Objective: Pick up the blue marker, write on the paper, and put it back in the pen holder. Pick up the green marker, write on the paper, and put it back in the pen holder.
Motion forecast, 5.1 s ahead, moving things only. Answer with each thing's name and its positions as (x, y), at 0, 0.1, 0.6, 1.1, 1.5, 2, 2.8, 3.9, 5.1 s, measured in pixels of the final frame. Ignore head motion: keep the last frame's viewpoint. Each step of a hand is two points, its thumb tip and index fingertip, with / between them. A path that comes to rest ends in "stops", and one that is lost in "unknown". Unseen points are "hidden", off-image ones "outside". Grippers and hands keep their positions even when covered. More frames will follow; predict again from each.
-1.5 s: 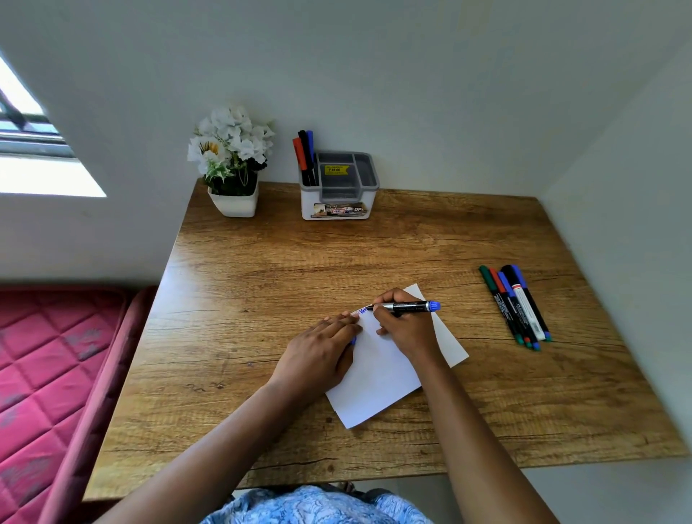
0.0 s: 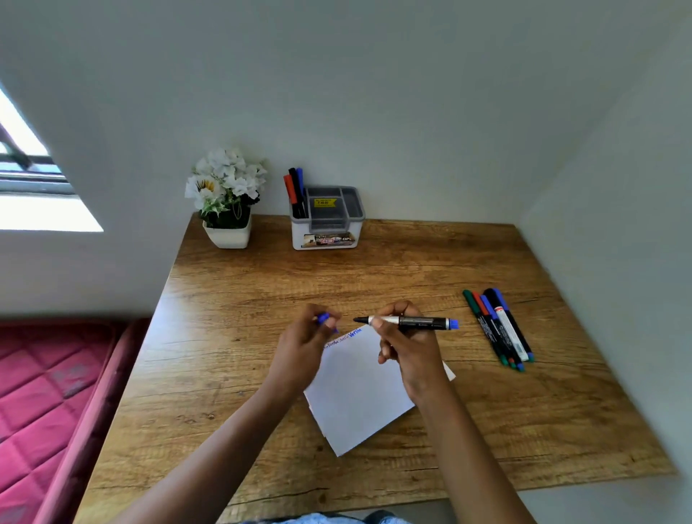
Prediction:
thick blue marker with black and silver barrel: (411, 322) (397, 323) (383, 321) (379, 321) (352, 328) (352, 156) (320, 178) (338, 190) (338, 190)
green marker with black barrel: (486, 327) (486, 327) (486, 327) (486, 327) (486, 327) hidden hidden (480, 322) (356, 325)
wide blue marker cap: (323, 319) (323, 309) (338, 308) (337, 306) (321, 296) (368, 137) (323, 166) (347, 178) (347, 178)
green marker cap: (471, 301) (471, 301) (471, 301) (471, 301) (471, 301) hidden hidden (470, 303) (337, 300)
left hand: (330, 318)/(334, 315) (319, 304)/(331, 304) (325, 297)/(344, 294) (336, 307)/(350, 302) (323, 295)/(337, 289) (323, 341)/(314, 297) (323, 339)/(313, 294) (325, 345)/(314, 297) (327, 287)/(338, 290)
right hand: (372, 320)/(380, 318) (371, 321)/(370, 314) (363, 316)/(368, 312) (376, 301)/(357, 317) (345, 332)/(344, 335) (341, 168)/(349, 160) (316, 190)/(327, 186) (480, 324)/(493, 319) (339, 319)/(341, 338)

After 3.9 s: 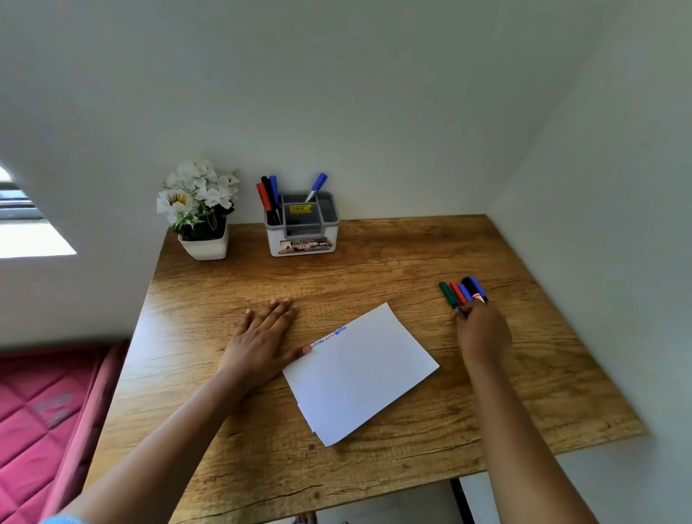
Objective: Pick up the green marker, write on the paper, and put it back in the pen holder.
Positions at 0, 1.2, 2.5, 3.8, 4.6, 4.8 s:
green marker with black barrel: (457, 310) (332, 321) (380, 326) (382, 319) stops
green marker cap: (448, 293) (314, 299) hidden (334, 354) stops
left hand: (309, 347)/(296, 301) (305, 289)/(316, 291) (335, 367)/(342, 353) stops
right hand: (459, 313)/(471, 307) (318, 319)/(322, 337) (356, 327)/(354, 321) (356, 333)/(356, 331) stops

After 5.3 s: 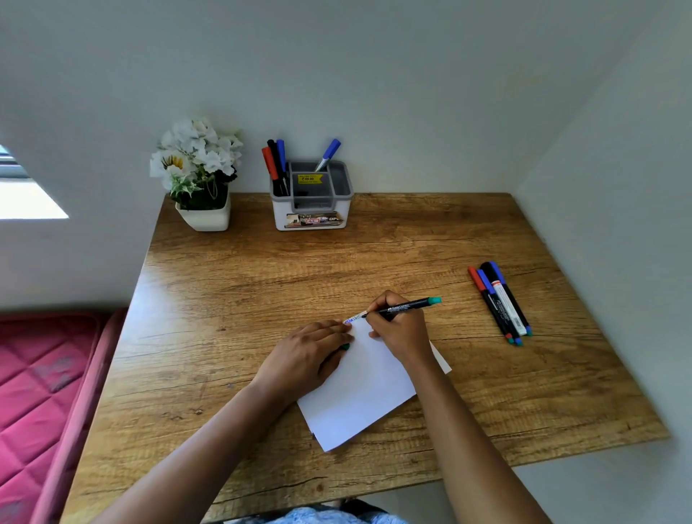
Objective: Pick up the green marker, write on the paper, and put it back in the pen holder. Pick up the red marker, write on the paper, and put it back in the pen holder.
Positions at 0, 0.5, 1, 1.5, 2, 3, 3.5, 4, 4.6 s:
green marker with black barrel: (403, 307) (404, 306) (428, 296) (400, 291) (365, 288) (370, 147) (342, 163) stops
green marker cap: (345, 346) (344, 346) (336, 325) (314, 278) (319, 273) (389, 127) (346, 147) stops
left hand: (343, 351)/(349, 339) (342, 349)/(349, 339) (341, 328)/(345, 313) (300, 275)/(316, 267) (309, 269)/(326, 262) (327, 327)/(313, 280) (323, 325)/(313, 280) (331, 336)/(318, 284) (335, 343)/(321, 287)
right hand: (369, 315)/(370, 314) (370, 312)/(371, 312) (383, 297)/(390, 292) (370, 282)/(372, 283) (338, 280)/(341, 285) (366, 150)/(369, 145) (355, 179)/(351, 179) (471, 293)/(474, 286) (482, 293)/(490, 292)

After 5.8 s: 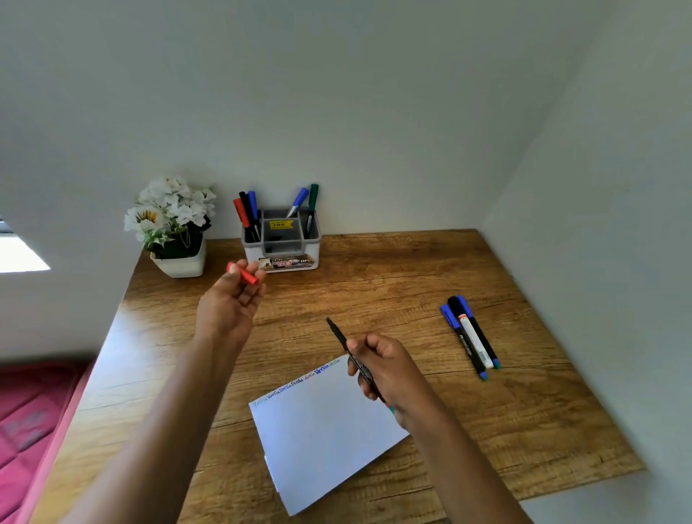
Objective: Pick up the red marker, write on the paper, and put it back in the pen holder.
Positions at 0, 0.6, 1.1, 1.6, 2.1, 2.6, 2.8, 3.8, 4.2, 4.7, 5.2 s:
red marker with black barrel: (360, 365) (398, 349) (381, 356) (380, 356) (382, 355) (382, 353) (382, 355) (384, 355) (385, 354) (408, 329) (389, 326)
red marker cap: (243, 273) (342, 387) (342, 386) (341, 385) (342, 385) (341, 385) (340, 386) (340, 386) (341, 386) (318, 344) (315, 323)
left hand: (233, 265)/(245, 261) (336, 394)/(340, 380) (335, 395)/(339, 378) (335, 392)/(340, 380) (335, 392)/(339, 382) (335, 392)/(339, 383) (335, 392)/(340, 383) (335, 391)/(340, 382) (336, 391)/(341, 380) (320, 347)/(320, 343) (309, 317)/(314, 311)
right hand: (348, 341)/(341, 349) (364, 339)/(365, 347) (349, 362)/(350, 362) (347, 362)/(347, 361) (349, 361)/(348, 360) (349, 361)/(349, 359) (349, 361)/(349, 360) (353, 359)/(353, 357) (353, 358)/(354, 358) (366, 326)/(373, 323) (365, 317)/(364, 323)

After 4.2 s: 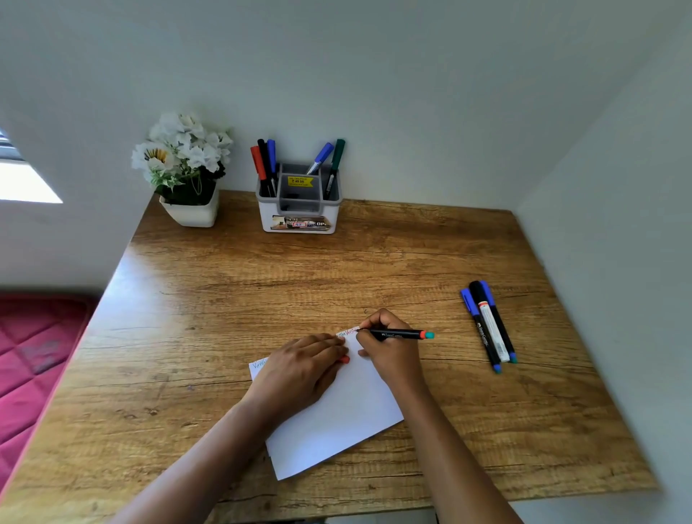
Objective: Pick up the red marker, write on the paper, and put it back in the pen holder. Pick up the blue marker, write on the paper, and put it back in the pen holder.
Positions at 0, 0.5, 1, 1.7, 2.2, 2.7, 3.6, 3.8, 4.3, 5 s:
red marker with black barrel: (396, 333) (426, 311) (407, 306) (393, 289) (368, 315) (370, 173) (335, 175) stops
thin blue marker with black barrel: (481, 330) (481, 330) (481, 330) (481, 330) (481, 330) (481, 330) (481, 330) (485, 310) (440, 322) (377, 303)
red marker cap: (345, 360) (326, 314) (325, 291) (345, 288) (340, 275) (396, 160) (340, 164) stops
slim blue marker cap: (469, 301) (469, 301) (469, 301) (469, 301) (469, 301) hidden hidden (468, 297) (416, 286) (344, 270)
left hand: (339, 364)/(345, 353) (327, 317)/(328, 312) (319, 285)/(326, 278) (344, 284)/(361, 286) (335, 290)/(343, 282) (333, 336)/(327, 289) (327, 326)/(326, 287) (328, 327)/(326, 288) (334, 326)/(328, 290) (340, 264)/(360, 270)
right hand: (361, 332)/(362, 332) (379, 301)/(387, 300) (381, 292)/(379, 298) (366, 275)/(377, 290) (365, 305)/(356, 293) (362, 176)/(368, 172) (452, 285)/(455, 281) (475, 307)/(485, 303) (417, 296)/(422, 302) (349, 281)/(359, 279)

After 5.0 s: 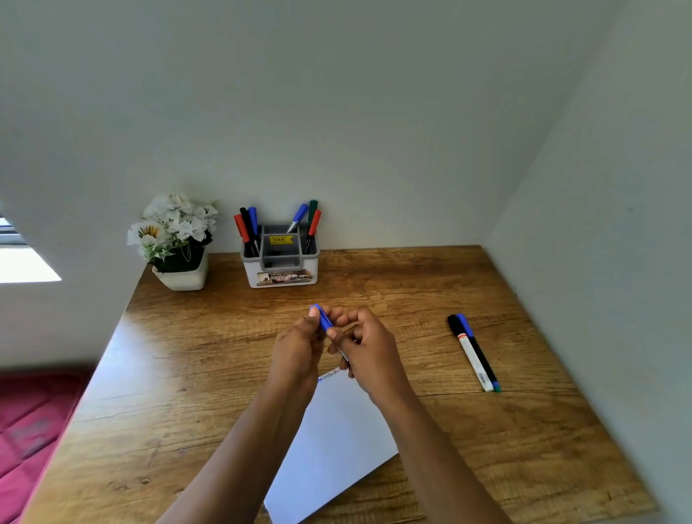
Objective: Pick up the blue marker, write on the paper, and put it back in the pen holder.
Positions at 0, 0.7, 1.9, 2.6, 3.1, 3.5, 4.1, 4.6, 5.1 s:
thin blue marker with black barrel: (338, 346) (383, 347) (369, 346) (366, 345) stops
slim blue marker cap: (322, 318) (336, 393) stops
left hand: (319, 312)/(338, 316) (333, 400)/(336, 390) (329, 396)/(333, 379) stops
right hand: (327, 327)/(335, 325) (377, 345)/(375, 340) (351, 371)/(353, 365) (353, 369)/(354, 365) (351, 370)/(352, 365) (351, 370)/(353, 365) (356, 363)/(357, 361) (352, 370)/(352, 366) (354, 368)/(351, 365)

